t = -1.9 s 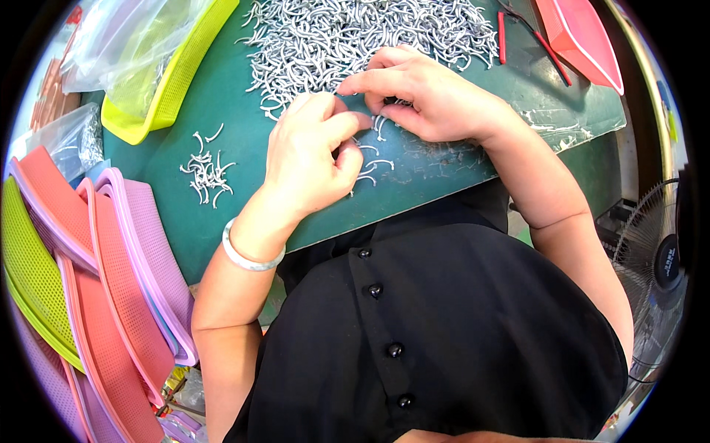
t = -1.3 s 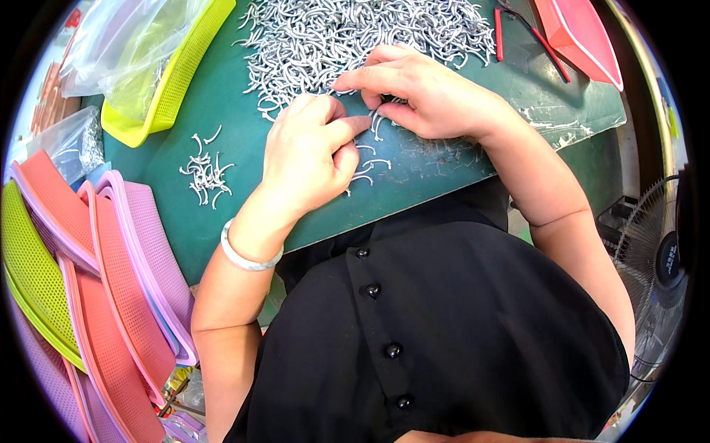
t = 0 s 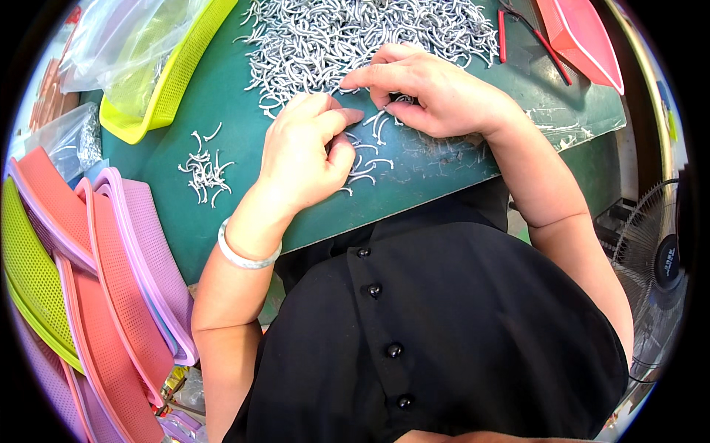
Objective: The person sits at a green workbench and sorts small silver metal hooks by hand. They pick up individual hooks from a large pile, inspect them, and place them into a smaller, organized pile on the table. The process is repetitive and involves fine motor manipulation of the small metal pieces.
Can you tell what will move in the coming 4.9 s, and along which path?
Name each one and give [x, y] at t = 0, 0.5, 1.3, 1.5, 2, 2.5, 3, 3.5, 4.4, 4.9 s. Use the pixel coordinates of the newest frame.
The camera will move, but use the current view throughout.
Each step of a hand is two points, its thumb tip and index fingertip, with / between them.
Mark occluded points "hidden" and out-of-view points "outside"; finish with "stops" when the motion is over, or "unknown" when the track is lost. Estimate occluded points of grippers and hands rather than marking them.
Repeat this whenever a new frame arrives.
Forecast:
curved silver metal hook: [380, 131] [380, 131] [380, 131] [380, 131] [380, 131] [369, 137] [374, 142] [374, 142] [365, 142] [353, 127]
curved silver metal hook: [375, 125] [375, 125] [361, 128] [362, 126] [358, 143] hidden hidden hidden hidden hidden
curved silver metal hook: hidden hidden hidden hidden hidden hidden [395, 114] [394, 117] [382, 124] [381, 128]
left hand: [339, 137]/[354, 122] [357, 130]/[359, 124] [358, 144]/[355, 127] [351, 138]/[350, 130] [337, 144]/[337, 141] [361, 150]/[355, 143] [353, 147]/[350, 147] [348, 150]/[352, 149] [348, 152]/[344, 156] [342, 146]/[332, 149]
right hand: [399, 105]/[345, 83] [392, 111]/[340, 88] [379, 114]/[331, 89] [386, 116]/[333, 87] [396, 124]/[337, 96] [375, 120]/[328, 91] [415, 98]/[359, 71] [402, 107]/[357, 91] [387, 120]/[347, 105] [384, 116]/[334, 90]

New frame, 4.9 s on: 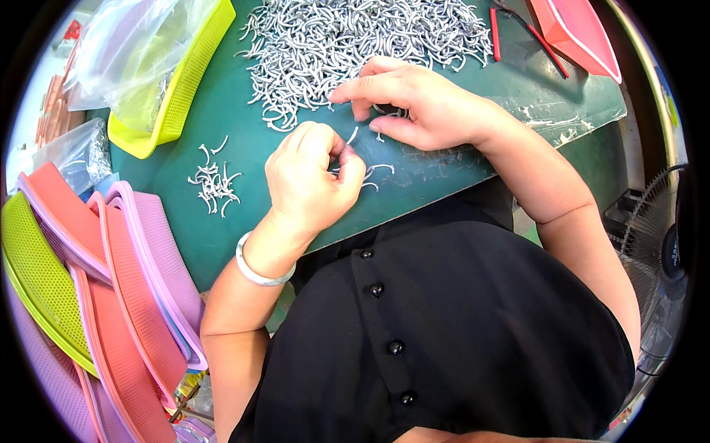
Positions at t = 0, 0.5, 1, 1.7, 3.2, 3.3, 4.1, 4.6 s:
curved silver metal hook: [379, 135] [379, 135] [379, 135] [381, 126] [351, 128] [351, 128] [354, 133] hidden
left hand: [344, 154]/[335, 157] [347, 145]/[341, 150] [353, 141]/[349, 149] [367, 159]/[367, 153] [343, 145]/[340, 128] [344, 144]/[339, 127] [333, 142]/[334, 139] [352, 147]/[346, 138]
right hand: [383, 122]/[332, 100] [370, 120]/[324, 79] [366, 119]/[321, 70] [391, 123]/[344, 108] [364, 120]/[319, 95] [364, 120]/[318, 93] [402, 112]/[339, 87] [389, 118]/[342, 101]

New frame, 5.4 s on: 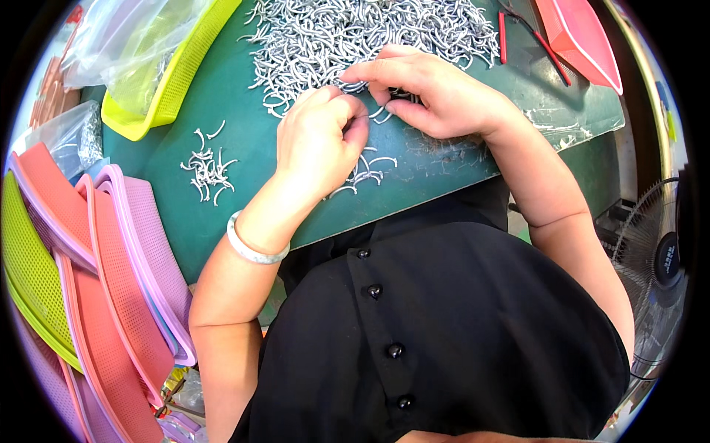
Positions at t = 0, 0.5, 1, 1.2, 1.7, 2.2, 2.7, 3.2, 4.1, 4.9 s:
curved silver metal hook: hidden hidden [367, 109] [366, 107] [366, 114] [360, 121] [367, 129] [367, 129] hidden hidden
curved silver metal hook: [383, 119] [383, 119] [383, 119] [383, 119] [383, 119] [383, 119] [383, 119] [383, 119] [384, 118] [369, 126]
curved silver metal hook: hidden hidden hidden hidden hidden hidden [380, 104] [371, 109] [361, 130] hidden
left hand: [359, 122]/[358, 117] [362, 117]/[362, 111] [353, 120]/[352, 113] [352, 122]/[350, 117] [355, 132]/[351, 117] [352, 134]/[348, 118] [351, 127]/[362, 107] [357, 124]/[357, 111] [346, 146]/[339, 141] [349, 130]/[345, 129]
right hand: [397, 108]/[343, 78] [390, 101]/[342, 77] [379, 101]/[333, 71] [387, 99]/[338, 66] [386, 105]/[332, 71] [382, 110]/[330, 80] [394, 96]/[345, 70] [386, 97]/[339, 65] [402, 107]/[355, 86] [394, 93]/[352, 70]

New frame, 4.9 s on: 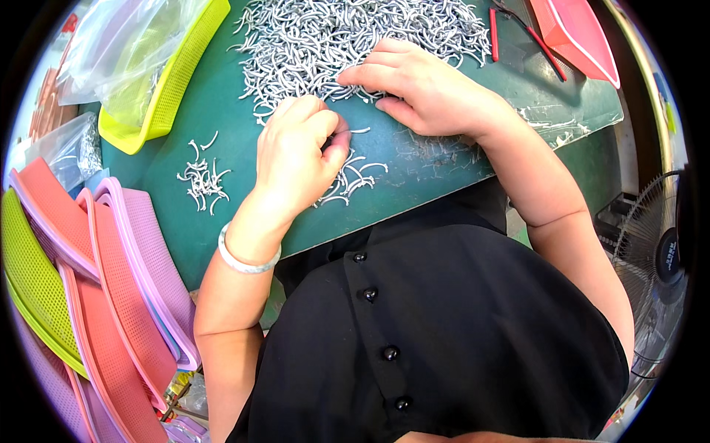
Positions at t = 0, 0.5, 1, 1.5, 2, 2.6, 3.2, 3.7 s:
curved silver metal hook: hidden [370, 103] [356, 113] [355, 112] [355, 117] hidden hidden hidden
left hand: [341, 136]/[336, 135] [337, 144]/[336, 140] [355, 131]/[344, 127] [340, 131]/[335, 129] [340, 134]/[331, 136] [346, 144]/[337, 134] [341, 134]/[339, 125] [337, 132]/[340, 127]
right hand: [384, 96]/[340, 75] [380, 93]/[339, 72] [362, 98]/[328, 52] [376, 104]/[325, 60] [381, 105]/[324, 64] [371, 111]/[323, 85] [379, 104]/[331, 82] [377, 109]/[328, 86]

